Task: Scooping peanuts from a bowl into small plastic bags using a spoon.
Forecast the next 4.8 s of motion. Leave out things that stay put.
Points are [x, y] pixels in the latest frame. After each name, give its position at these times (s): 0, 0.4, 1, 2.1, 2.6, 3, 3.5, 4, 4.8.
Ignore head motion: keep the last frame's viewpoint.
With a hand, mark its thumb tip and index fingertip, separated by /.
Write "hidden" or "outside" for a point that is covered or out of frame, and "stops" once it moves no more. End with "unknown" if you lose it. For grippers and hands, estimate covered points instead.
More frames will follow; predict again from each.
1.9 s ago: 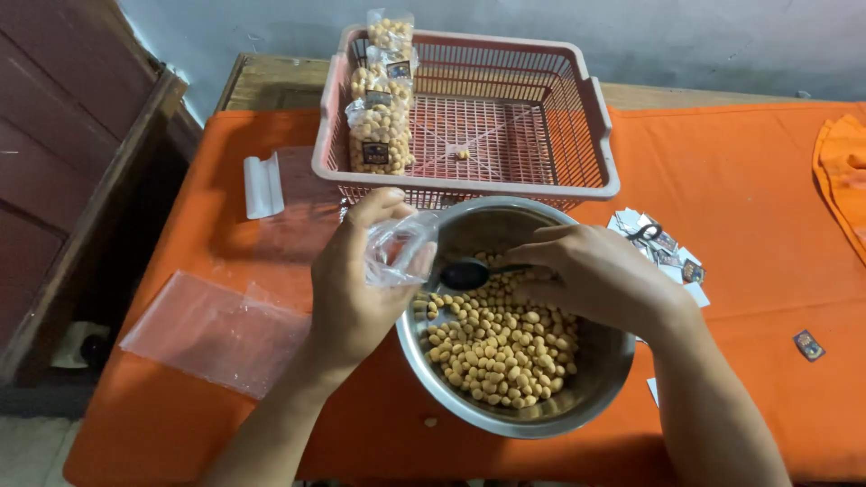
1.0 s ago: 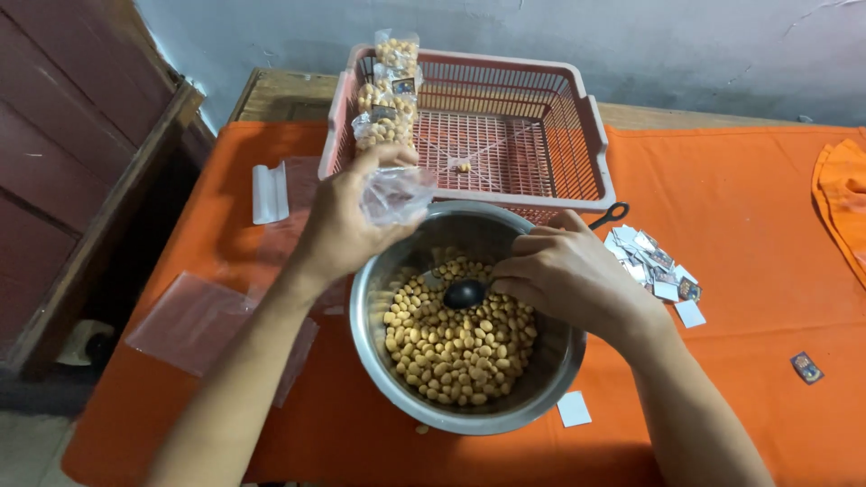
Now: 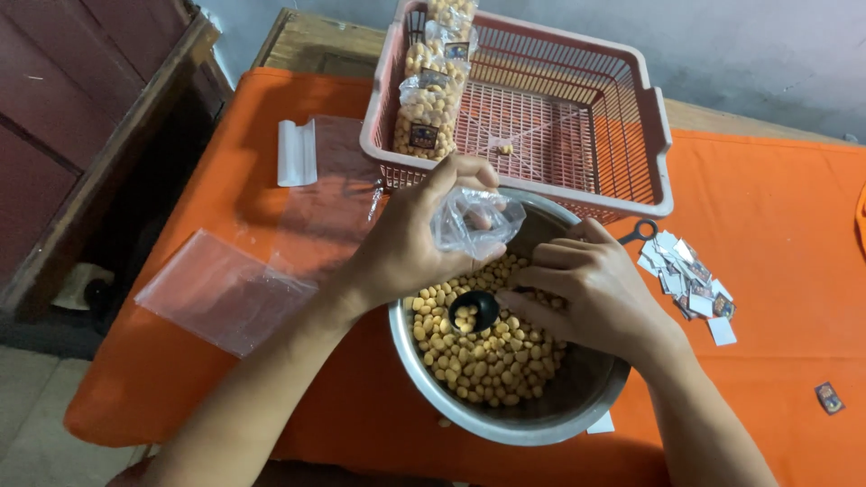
black long-handled spoon: [475, 311] [496, 302] [464, 212] [491, 316] [486, 326] [477, 351] [473, 358] [485, 210] [486, 322]
small clear plastic bag: [476, 223] [467, 235] [456, 231] [457, 220] [460, 222] [462, 224] [463, 225] [463, 235] [464, 227]
left hand: [503, 250]/[496, 183] [492, 263]/[485, 191] [488, 260]/[482, 198] [486, 256]/[474, 194] [492, 260]/[479, 196] [491, 260]/[480, 198] [492, 264]/[482, 193] [499, 267]/[485, 201] [494, 264]/[482, 200]
right hand: [498, 302]/[519, 287] [526, 285]/[533, 277] [496, 213]/[520, 199] [509, 304]/[527, 299] [503, 314]/[512, 307] [495, 333]/[502, 325] [501, 336]/[503, 328] [546, 232]/[533, 209] [503, 319]/[518, 313]

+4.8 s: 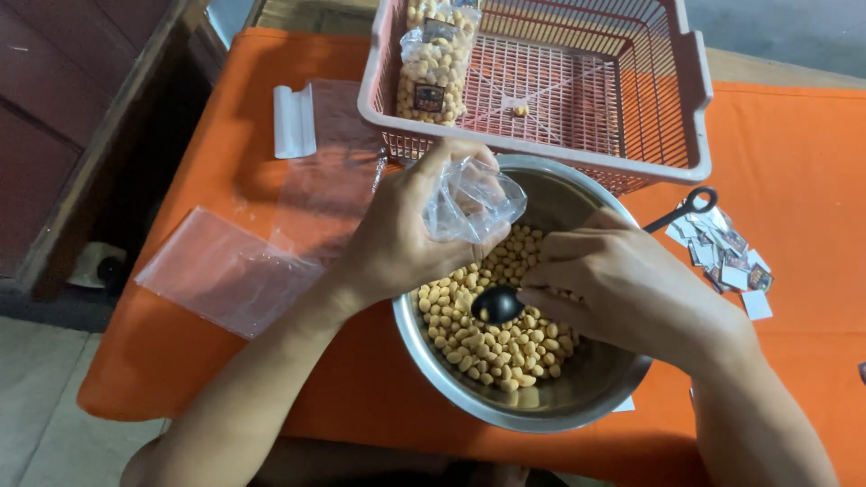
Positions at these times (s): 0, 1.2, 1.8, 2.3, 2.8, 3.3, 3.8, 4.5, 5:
black long-handled spoon: [498, 304] [529, 285] [545, 169] [540, 184] [538, 337] [528, 302] [544, 339] [526, 345] [532, 358]
small clear plastic bag: [472, 202] [474, 205] [478, 217] [497, 245] [505, 236] [518, 234] [497, 181] [495, 182] [510, 196]
left hand: [506, 243]/[493, 170] [510, 245]/[496, 177] [513, 245]/[505, 171] [521, 273]/[518, 184] [498, 257]/[517, 184] [500, 282]/[531, 185] [499, 235]/[501, 195] [505, 237]/[500, 184] [506, 243]/[506, 193]
right hand: [517, 301]/[533, 294] [585, 287]/[565, 271] [553, 216]/[566, 191] [551, 212]/[566, 205] [538, 244]/[523, 233] [575, 260]/[528, 218] [573, 359]/[539, 310] [530, 334]/[541, 338] [536, 348]/[540, 345]

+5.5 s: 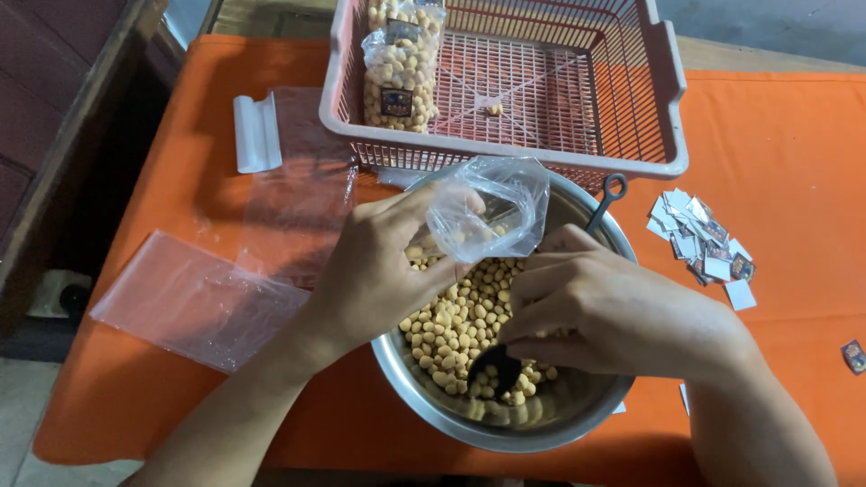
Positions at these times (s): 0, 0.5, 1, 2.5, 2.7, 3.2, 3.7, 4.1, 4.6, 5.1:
black long-handled spoon: [495, 369] [492, 386] [553, 276] [469, 360] [473, 348] [475, 371] [461, 347] [517, 311] [526, 181] [520, 306]
small clear plastic bag: [484, 212] [487, 217] [498, 228] [483, 206] [486, 206] [488, 209] [486, 211] [493, 219] [491, 225] [490, 216]
left hand: [473, 259]/[476, 210] [469, 264]/[466, 188] [478, 277]/[485, 218] [475, 263]/[467, 190] [476, 265]/[469, 189] [475, 265]/[471, 194] [475, 268]/[473, 201] [480, 273]/[477, 222] [482, 276]/[473, 218] [481, 272]/[481, 214]
right hand: [503, 361]/[513, 353] [507, 369]/[512, 360] [615, 276]/[591, 243] [498, 357]/[503, 353] [501, 349]/[506, 343] [512, 366]/[496, 353] [506, 344]/[489, 330] [587, 319]/[564, 290] [589, 217]/[590, 199] [555, 312]/[534, 303]

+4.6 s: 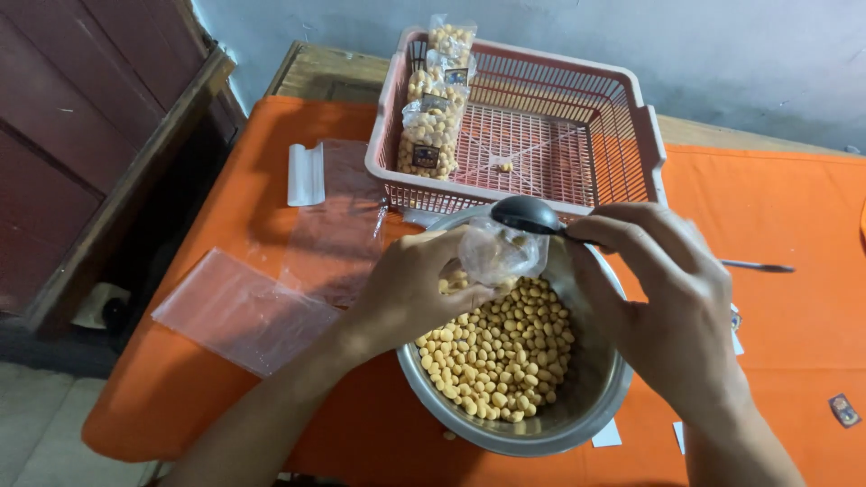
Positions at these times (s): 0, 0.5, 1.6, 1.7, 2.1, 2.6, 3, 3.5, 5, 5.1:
black long-handled spoon: [528, 215] [522, 323] [516, 384] [517, 362] [540, 221] [531, 359] [500, 316] [488, 361] [557, 251] [528, 292]
right hand: [574, 244]/[574, 230] [550, 329]/[534, 322] [547, 371]/[537, 361] [564, 354]/[544, 339] [580, 236]/[575, 223] [572, 352]/[571, 344] [537, 307]/[514, 306] [515, 359]/[512, 350] [563, 259]/[591, 258] [565, 299]/[568, 298]

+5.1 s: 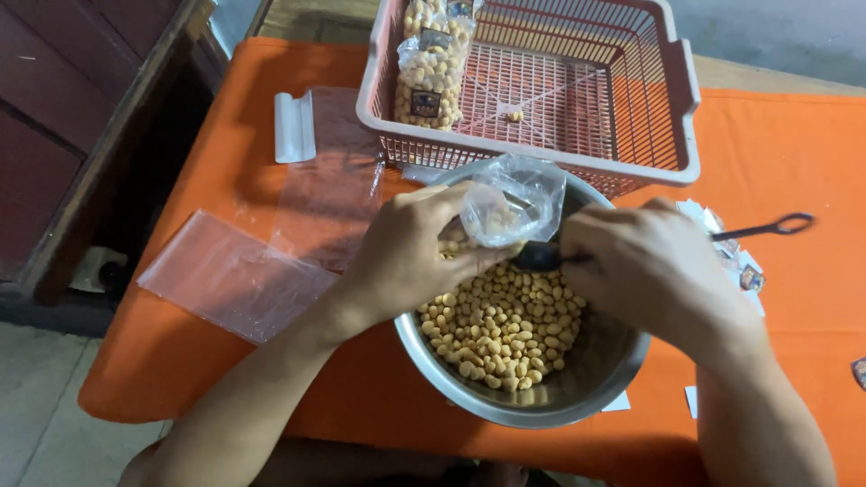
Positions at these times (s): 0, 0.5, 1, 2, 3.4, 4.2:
black long-handled spoon: [539, 256] [505, 353] [508, 361] [544, 166] [537, 365] [546, 173]
left hand: [507, 259]/[501, 209] [508, 255]/[504, 207] [510, 257]/[501, 202] [515, 266]/[494, 214] [507, 250]/[501, 197] [517, 276]/[506, 216]
right hand: [580, 264]/[583, 262] [526, 354]/[548, 345] [534, 354]/[557, 347] [589, 186]/[604, 194] [552, 355]/[558, 349] [585, 188]/[604, 196]

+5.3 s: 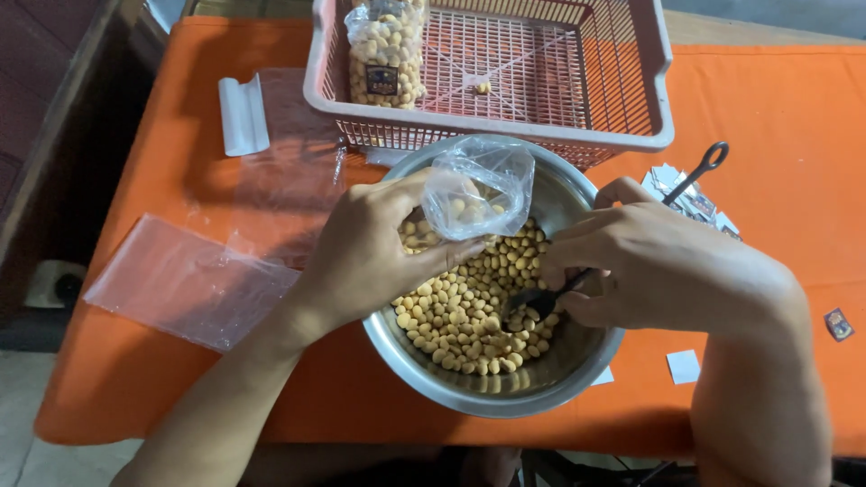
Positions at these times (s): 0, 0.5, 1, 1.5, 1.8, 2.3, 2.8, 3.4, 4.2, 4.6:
black long-handled spoon: [530, 307] [536, 288] [525, 335] [522, 343] [519, 357] [509, 343] [508, 153] [494, 256] [494, 330] [504, 345]
right hand: [569, 299]/[575, 296] [576, 282]/[592, 284] [562, 316]/[561, 322] [551, 329]/[543, 320] [540, 350]/[544, 342] [555, 328]/[541, 311] [556, 171]/[569, 174] [518, 262]/[533, 256] [516, 332]/[528, 316] [529, 347]/[545, 332]

